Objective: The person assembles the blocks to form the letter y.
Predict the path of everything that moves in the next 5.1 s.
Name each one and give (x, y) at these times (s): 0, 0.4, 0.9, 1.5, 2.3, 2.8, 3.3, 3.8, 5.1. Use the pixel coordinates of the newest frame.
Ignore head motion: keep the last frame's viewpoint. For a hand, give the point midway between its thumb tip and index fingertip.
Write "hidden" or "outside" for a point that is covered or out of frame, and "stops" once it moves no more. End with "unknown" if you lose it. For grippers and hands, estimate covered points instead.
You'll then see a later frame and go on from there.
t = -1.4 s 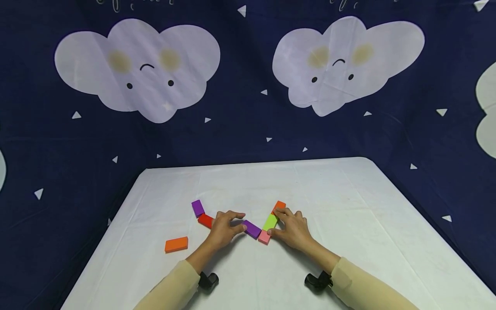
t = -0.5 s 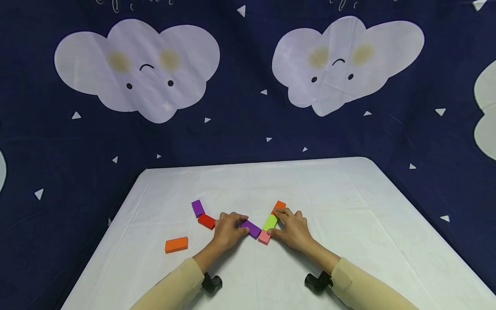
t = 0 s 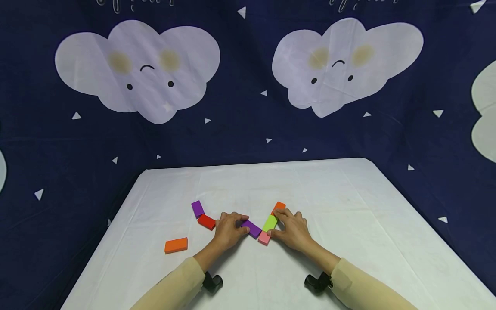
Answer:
red block: (206, 222) (206, 222) (206, 222) (206, 222) (205, 224) (204, 224) (206, 223) (220, 216) (237, 217)
left hand: (249, 224) (250, 225) (246, 220) (220, 221) (202, 223) (199, 225) (202, 222) (216, 215) (234, 214)

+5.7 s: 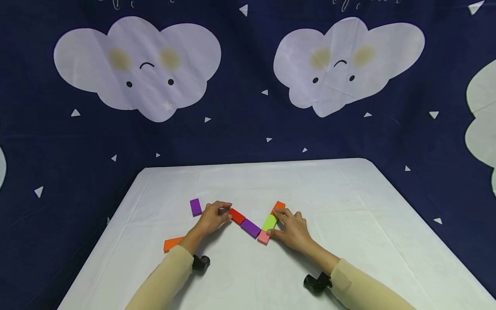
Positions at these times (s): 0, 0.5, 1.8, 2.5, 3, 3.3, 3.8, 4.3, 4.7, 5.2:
left hand: (232, 211) (234, 211) (237, 211) (237, 212) (234, 208) (224, 208) (201, 220) (183, 234) (175, 244) (172, 247)

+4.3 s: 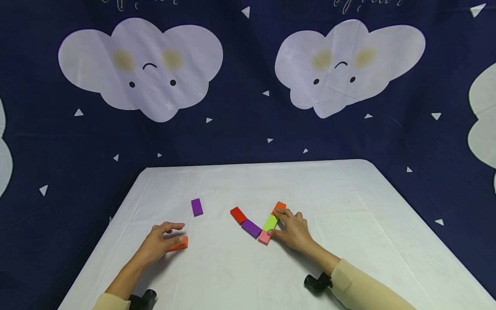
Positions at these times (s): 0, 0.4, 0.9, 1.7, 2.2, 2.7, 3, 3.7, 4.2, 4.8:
orange block: (180, 244) (176, 243) (176, 244) (183, 240) (205, 242) (223, 248) (230, 252) (249, 255) stops
left hand: (184, 233) (176, 243) (173, 246) (180, 241) (203, 243) (222, 251) (229, 255) (248, 259) (251, 258) (248, 254)

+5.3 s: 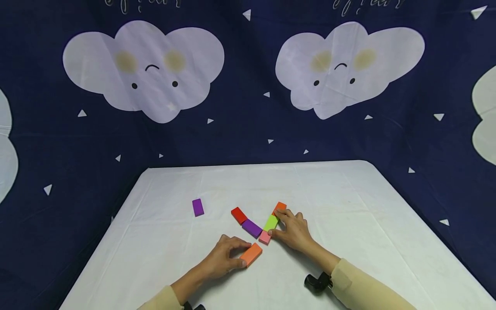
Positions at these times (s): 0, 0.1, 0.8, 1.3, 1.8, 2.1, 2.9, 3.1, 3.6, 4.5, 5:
left hand: (250, 256) (250, 256) (255, 256) (258, 256) (260, 255) (259, 255) (259, 255) (257, 252) (233, 233) (200, 203) (199, 205)

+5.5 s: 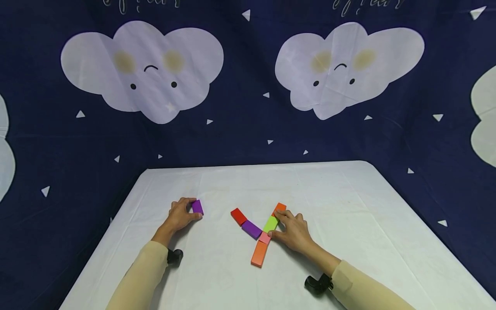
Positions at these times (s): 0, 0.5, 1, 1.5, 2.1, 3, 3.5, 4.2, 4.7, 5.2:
purple block: (198, 208) (201, 209) (216, 221) (229, 245) (244, 277) (255, 285) (255, 284) (254, 284) (254, 282) (253, 279)
left hand: (198, 208) (202, 208) (218, 220) (232, 245) (247, 277) (259, 286) (259, 283) (257, 287) (256, 285) (255, 282)

